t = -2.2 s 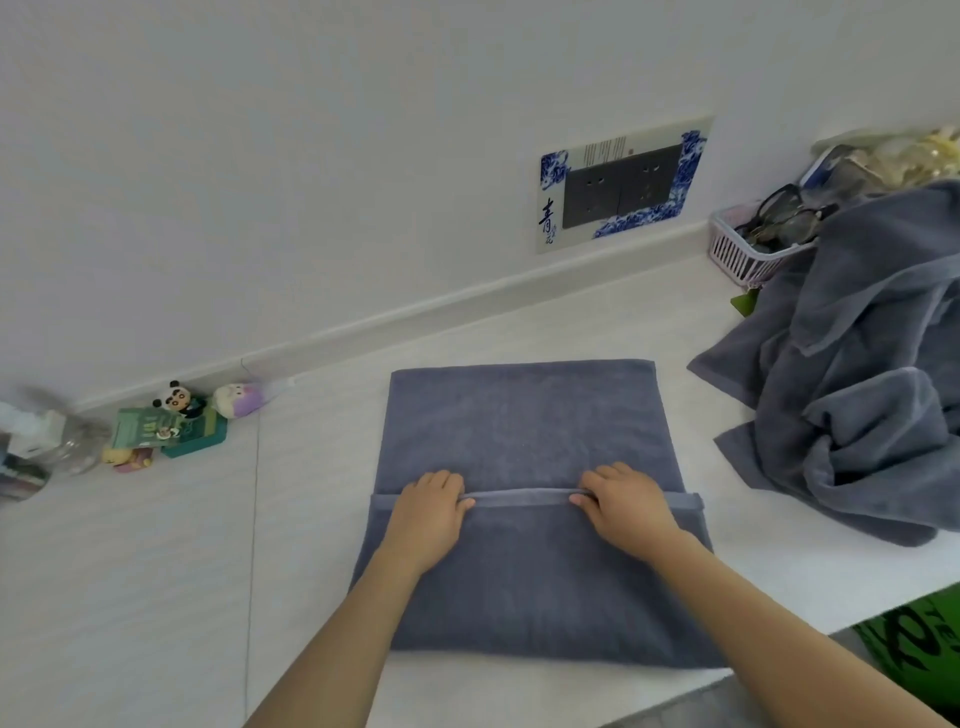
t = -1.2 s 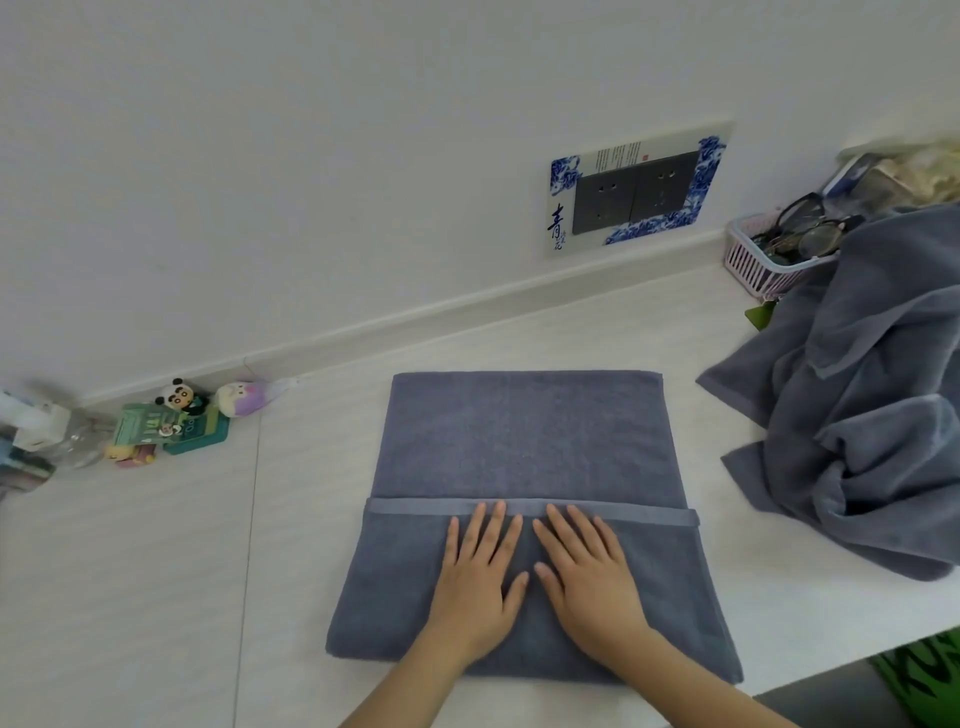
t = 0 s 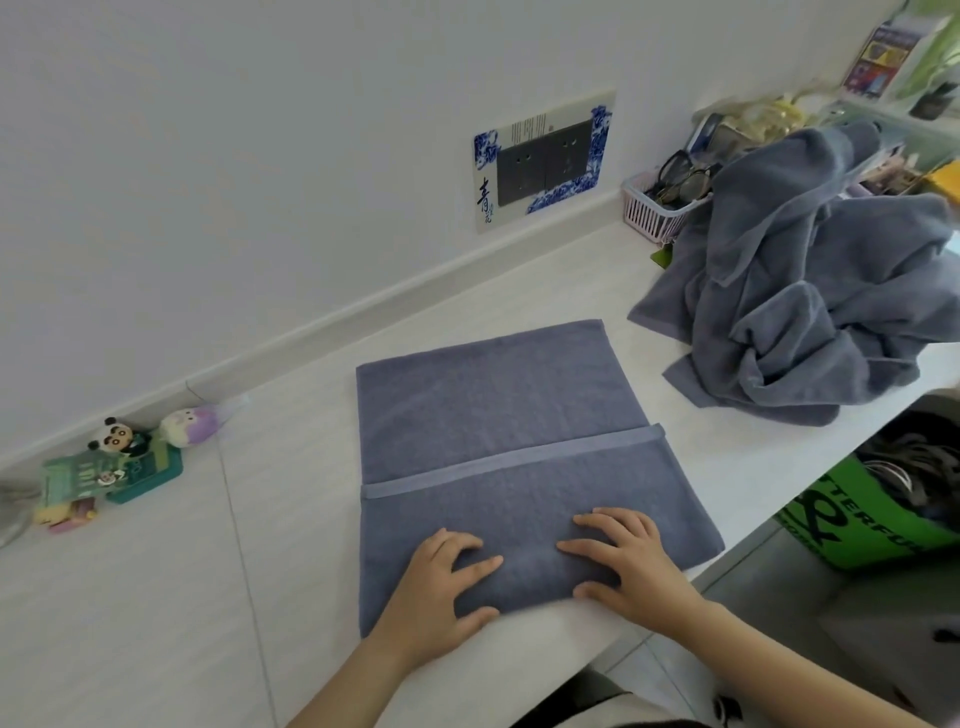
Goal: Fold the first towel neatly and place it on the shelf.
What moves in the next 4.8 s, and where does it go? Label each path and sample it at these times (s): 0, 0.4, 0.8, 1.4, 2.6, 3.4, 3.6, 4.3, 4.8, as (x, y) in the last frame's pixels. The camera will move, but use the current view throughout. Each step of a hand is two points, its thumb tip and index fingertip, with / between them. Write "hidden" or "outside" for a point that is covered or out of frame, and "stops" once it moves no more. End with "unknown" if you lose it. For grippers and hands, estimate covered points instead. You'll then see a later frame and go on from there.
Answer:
gray-blue towel: (518, 468) (517, 464) (508, 483) (499, 440) (489, 426) (510, 411) (513, 409) (575, 396) (584, 395)
left hand: (500, 611)/(502, 559) (487, 570)/(483, 566) (488, 545)/(471, 559) (445, 367)/(432, 391) (404, 399)/(386, 393) (413, 374)/(410, 381) (444, 335)/(434, 351) (602, 320)/(569, 337) (577, 372)/(552, 362)
right hand: (566, 581)/(559, 551) (563, 552)/(564, 549) (570, 523)/(585, 523) (485, 362)/(501, 371) (482, 392)/(467, 361) (492, 373)/(465, 373) (538, 358)/(507, 371) (655, 340)/(607, 369) (618, 385)/(617, 378)

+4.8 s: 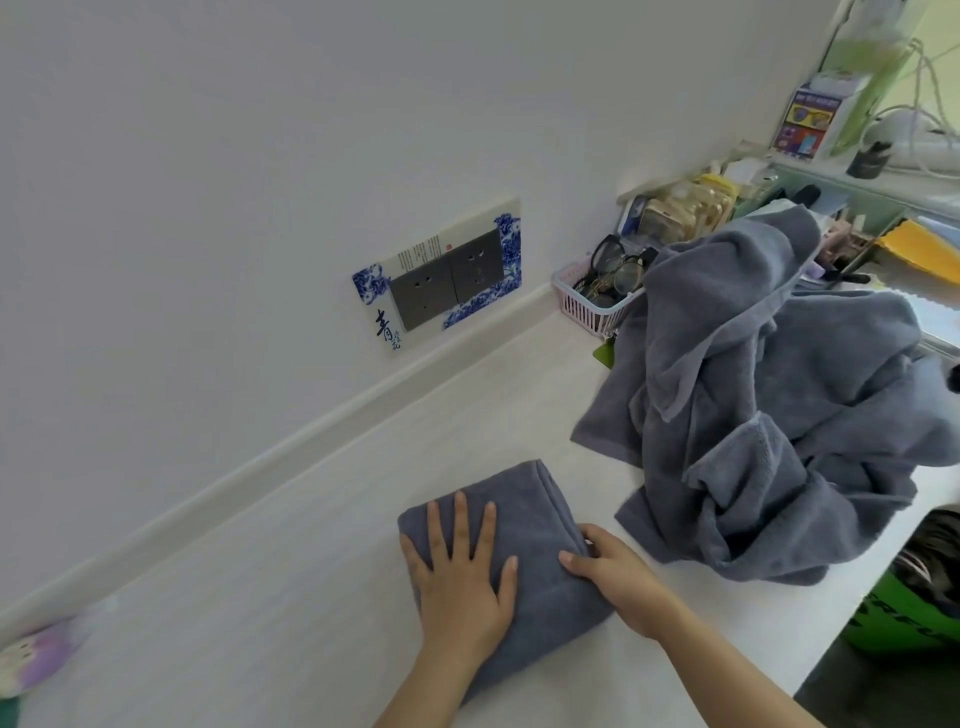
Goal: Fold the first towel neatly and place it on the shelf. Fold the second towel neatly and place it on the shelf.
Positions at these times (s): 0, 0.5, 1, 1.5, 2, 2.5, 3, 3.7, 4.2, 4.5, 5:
gray-blue towel: (518, 567) (513, 563) (480, 574) outside hidden hidden hidden hidden hidden hidden hidden
left hand: (503, 543)/(480, 517) (504, 556)/(483, 505) (440, 591)/(407, 594) outside unknown
right hand: (557, 553)/(558, 533) (530, 530)/(527, 481) (494, 544)/(539, 541) outside/(209, 726) unknown

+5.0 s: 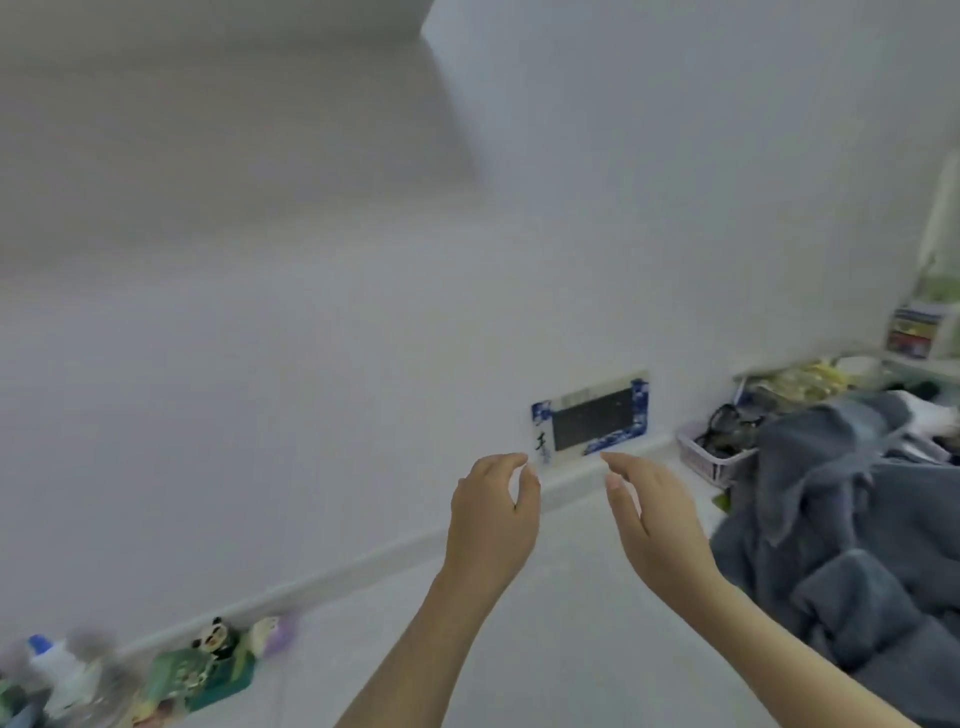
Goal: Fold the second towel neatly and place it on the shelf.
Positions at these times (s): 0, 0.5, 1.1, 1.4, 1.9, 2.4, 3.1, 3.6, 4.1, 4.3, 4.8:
gray-blue towel: (818, 533) (818, 533) (825, 522) (693, 538) outside outside outside outside (456, 680) (446, 720) outside
left hand: (542, 465)/(543, 451) (838, 501)/(823, 502) (777, 453)/(783, 470) (590, 471)/(598, 485) outside outside outside (344, 656)/(359, 684) (326, 613)/(365, 628) (301, 687)/(329, 691) outside
right hand: (623, 472)/(611, 454) (939, 529)/(930, 512) (880, 494)/(874, 475) (708, 489)/(709, 461) (456, 695)/(451, 675) outside/(419, 727) outside (448, 636)/(444, 648) (362, 622)/(357, 635) (369, 641)/(361, 651) (365, 599)/(368, 593)

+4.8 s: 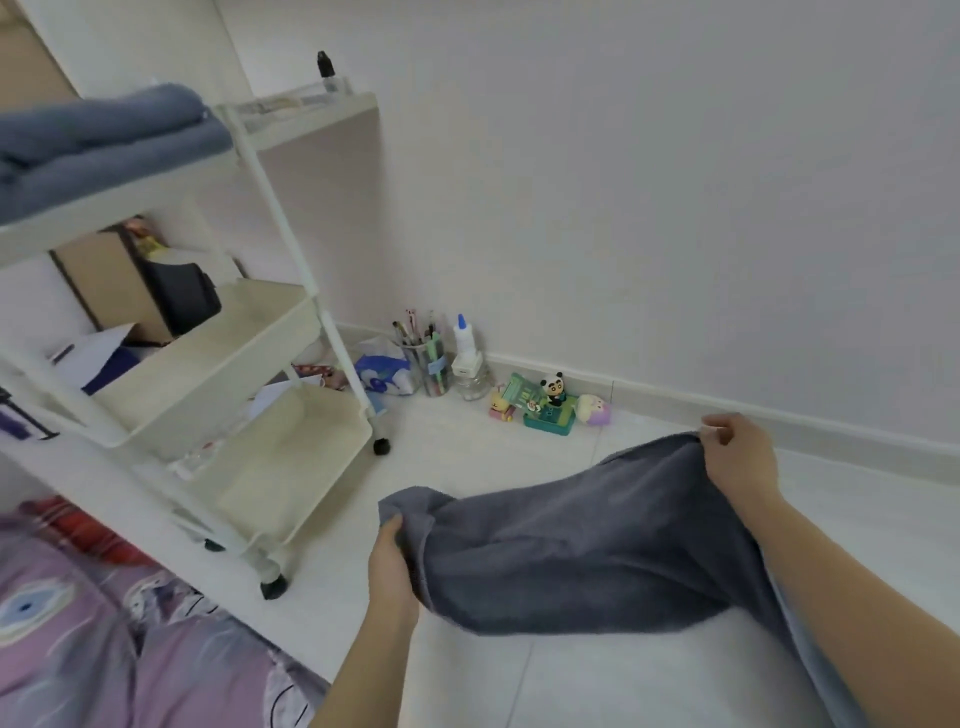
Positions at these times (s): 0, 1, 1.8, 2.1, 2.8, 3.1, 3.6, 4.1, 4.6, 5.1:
gray-blue towel: (630, 548) (640, 599) (661, 615) (658, 618) (634, 599) (633, 598) (636, 585) (680, 641) (663, 640) (674, 665)
left hand: (404, 517)/(418, 520) (490, 519)/(477, 504) (538, 540)/(542, 548) (503, 547)/(505, 547) (429, 466)/(434, 476) (499, 519)/(485, 490) (524, 525)/(508, 497) (555, 573)/(537, 535) (506, 628)/(496, 567) (584, 630)/(560, 588)
right hand: (697, 433)/(697, 428) (579, 573)/(590, 580) (587, 568)/(595, 568) (588, 568)/(595, 568) (587, 569)/(599, 566) (585, 569)/(596, 564) (587, 556)/(596, 534) (647, 679)/(644, 688) (631, 656)/(660, 639) (702, 672)/(732, 657)

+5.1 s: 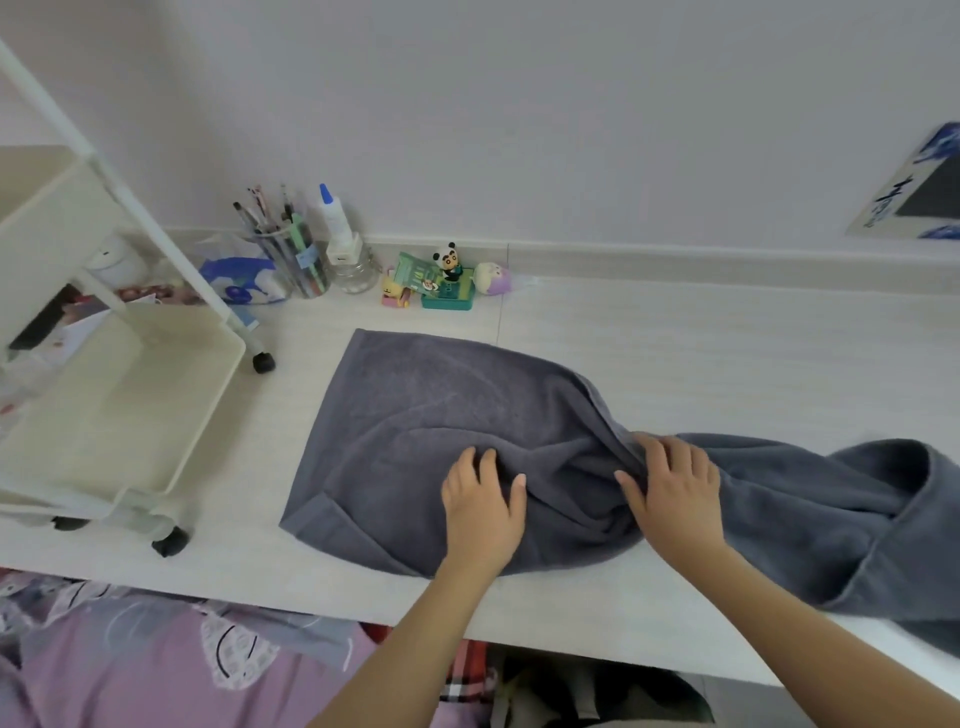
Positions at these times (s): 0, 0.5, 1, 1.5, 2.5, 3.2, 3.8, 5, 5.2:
gray-blue towel: (607, 480) (645, 460) (663, 425) (681, 421) (673, 467) (643, 488) (704, 472) (938, 479) outside
left hand: (529, 475)/(497, 449) (557, 478)/(523, 442) (609, 484)/(589, 441) (637, 520)/(604, 512) (600, 523)/(590, 521) (634, 519)/(617, 480) (923, 473)/(910, 450) outside outside
right hand: (630, 479)/(651, 460) (691, 410)/(694, 421) (672, 412)/(662, 417) (717, 460)/(712, 461) (794, 589)/(800, 573) (805, 585)/(805, 543) outside outside outside

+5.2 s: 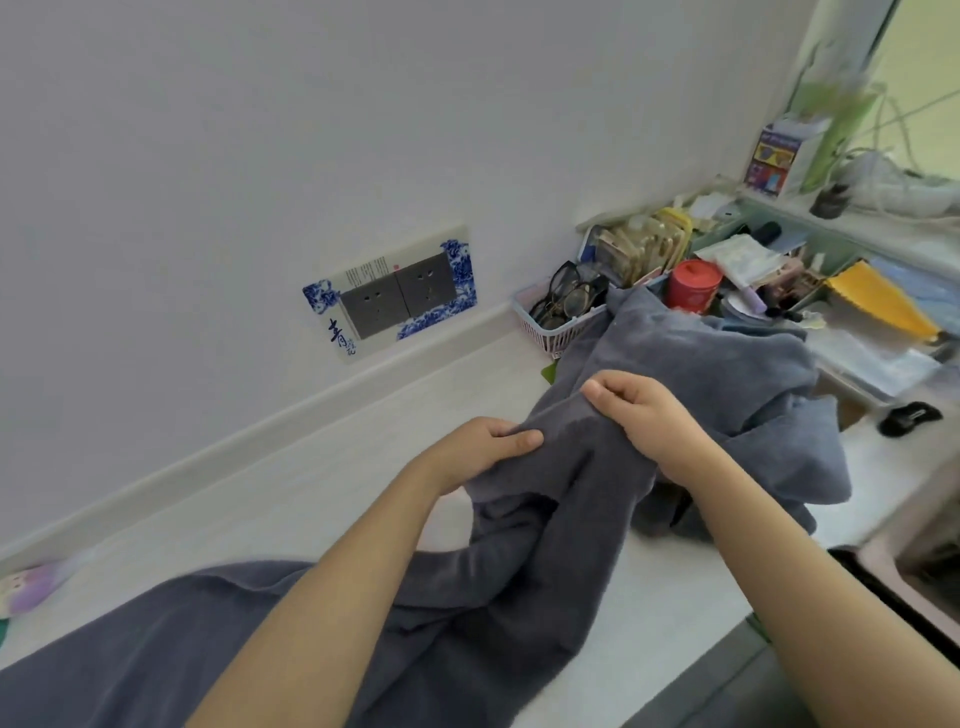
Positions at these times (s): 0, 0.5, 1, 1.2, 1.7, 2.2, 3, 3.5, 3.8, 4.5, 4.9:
gray-blue towel: (450, 585) (618, 478) (647, 463) (611, 473) (290, 657) outside outside outside outside outside outside
left hand: (541, 444)/(532, 468) (594, 294)/(572, 305) (677, 268)/(653, 289) (632, 260)/(614, 289) (257, 342)/(307, 362) outside outside outside outside outside outside
right hand: (573, 390)/(579, 420) (804, 327)/(768, 347) (849, 364)/(835, 399) (776, 364)/(765, 405) (353, 436)/(342, 483) outside outside outside outside outside outside

